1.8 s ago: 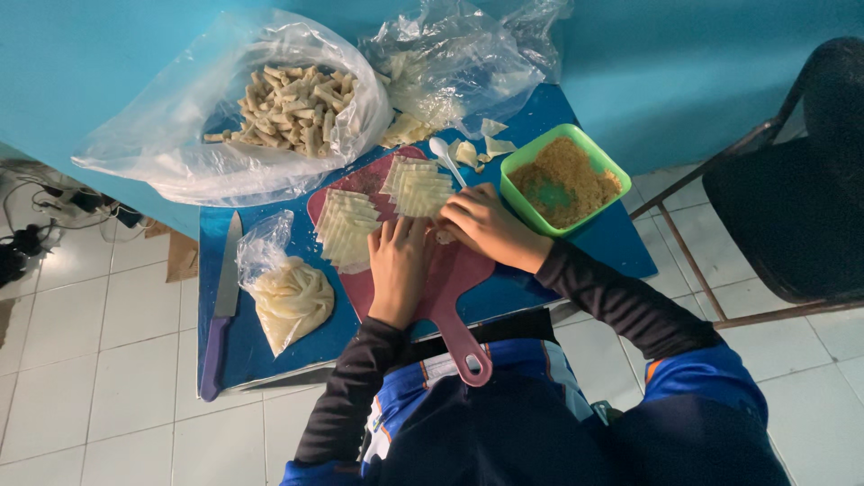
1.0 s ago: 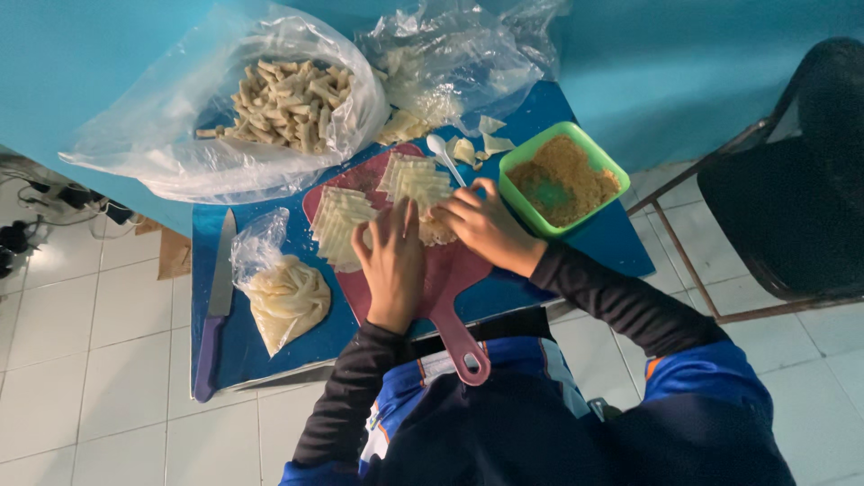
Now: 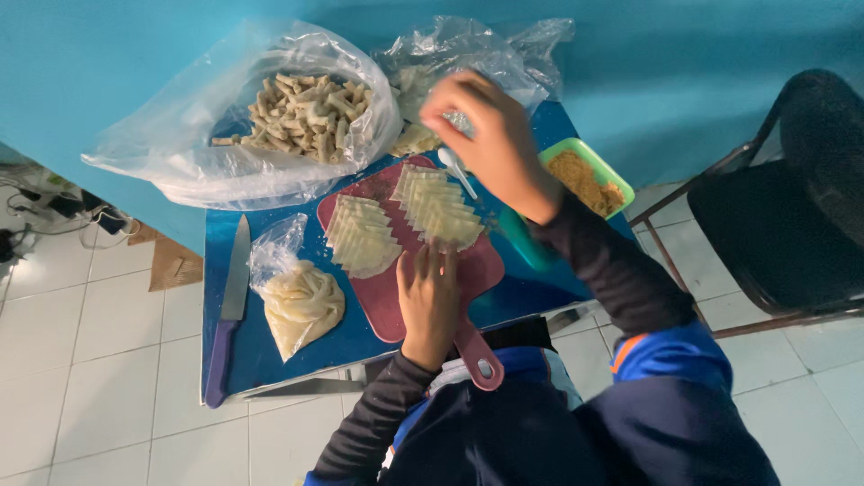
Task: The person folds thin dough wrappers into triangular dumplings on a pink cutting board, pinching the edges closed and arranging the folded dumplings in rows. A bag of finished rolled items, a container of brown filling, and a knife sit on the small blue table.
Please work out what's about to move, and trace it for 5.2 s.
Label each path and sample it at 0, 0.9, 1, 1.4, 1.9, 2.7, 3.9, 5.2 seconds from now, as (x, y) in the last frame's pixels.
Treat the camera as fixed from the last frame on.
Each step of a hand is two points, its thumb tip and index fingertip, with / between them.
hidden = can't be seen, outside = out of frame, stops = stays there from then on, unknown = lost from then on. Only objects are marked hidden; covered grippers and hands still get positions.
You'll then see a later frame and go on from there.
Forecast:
left hand: (446, 273)/(448, 241) (409, 297)/(406, 268) (387, 301)/(380, 273) (385, 295)/(376, 270) (385, 297)/(372, 273) (386, 302)/(373, 268) (427, 286)/(430, 253) (439, 281)/(442, 252)
right hand: (431, 123)/(441, 114) (555, 219)/(544, 212) (551, 216)/(540, 211) (560, 207)/(556, 204) (454, 200)/(462, 204) (389, 256)/(381, 255) (449, 242)/(451, 238) (508, 214)/(490, 209)

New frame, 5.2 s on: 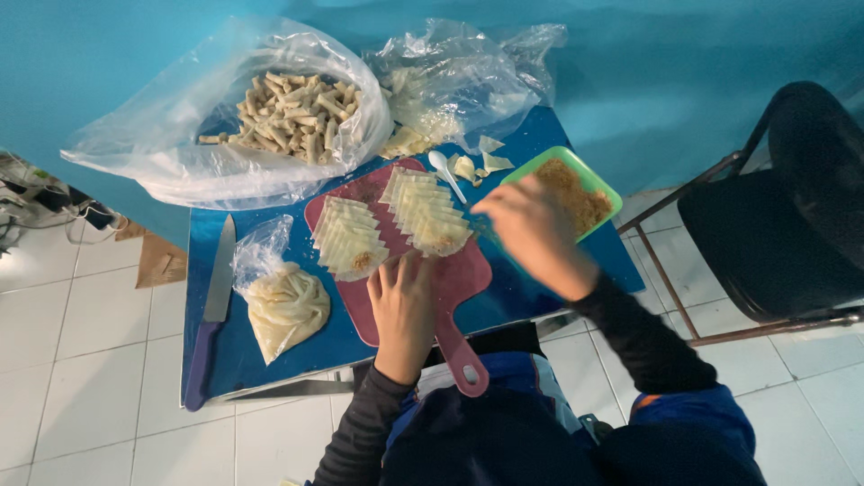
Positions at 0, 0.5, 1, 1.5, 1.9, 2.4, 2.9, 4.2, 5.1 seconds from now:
left hand: (428, 284)/(432, 255) (423, 285)/(429, 255) (433, 281)/(437, 249) (434, 283)/(440, 247) (347, 286)/(345, 269) (350, 270)/(338, 273) (354, 262)/(345, 267) (363, 270)/(364, 264) (358, 277)/(359, 262)
right hand: (498, 218)/(480, 213) (553, 223)/(545, 226) (460, 225)/(466, 222) (441, 238)/(444, 235) (448, 231)/(447, 229) (395, 244)/(397, 240) (392, 250)/(396, 242) (382, 256)/(375, 247) (389, 267)/(375, 259)

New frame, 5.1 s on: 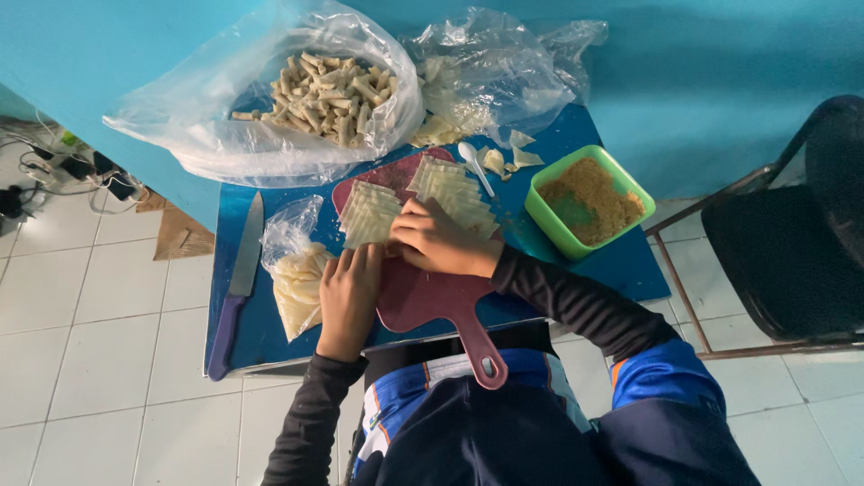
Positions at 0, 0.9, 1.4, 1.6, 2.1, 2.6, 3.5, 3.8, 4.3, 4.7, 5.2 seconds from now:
thin dough wrapper with filling: (386, 247) (384, 240) (386, 240) (386, 238) (382, 237) (384, 236) (396, 205) (386, 156) hidden hidden hidden
thin dough wrapper with filling: (473, 229) (473, 229) (473, 229) (473, 229) (473, 229) (473, 229) (473, 229) (473, 229) (473, 229) (484, 228) (491, 231)
left hand: (376, 263)/(378, 247) (376, 246)/(375, 238) (379, 249)/(378, 238) (380, 242)/(376, 236) (374, 244)/(374, 236) (373, 251)/(373, 234) (381, 272)/(380, 244) (376, 267)/(377, 246) (426, 256)/(422, 238) (440, 237)/(429, 237) (441, 241)/(428, 236)
right hand: (407, 255)/(394, 246) (399, 237)/(387, 225) (402, 246)/(390, 229) (395, 238)/(389, 226) (399, 237)/(388, 228) (388, 229)/(387, 224) (386, 211)/(388, 204) (389, 159)/(385, 145) (490, 220)/(490, 214) (483, 226)/(492, 218) (468, 231)/(474, 220)

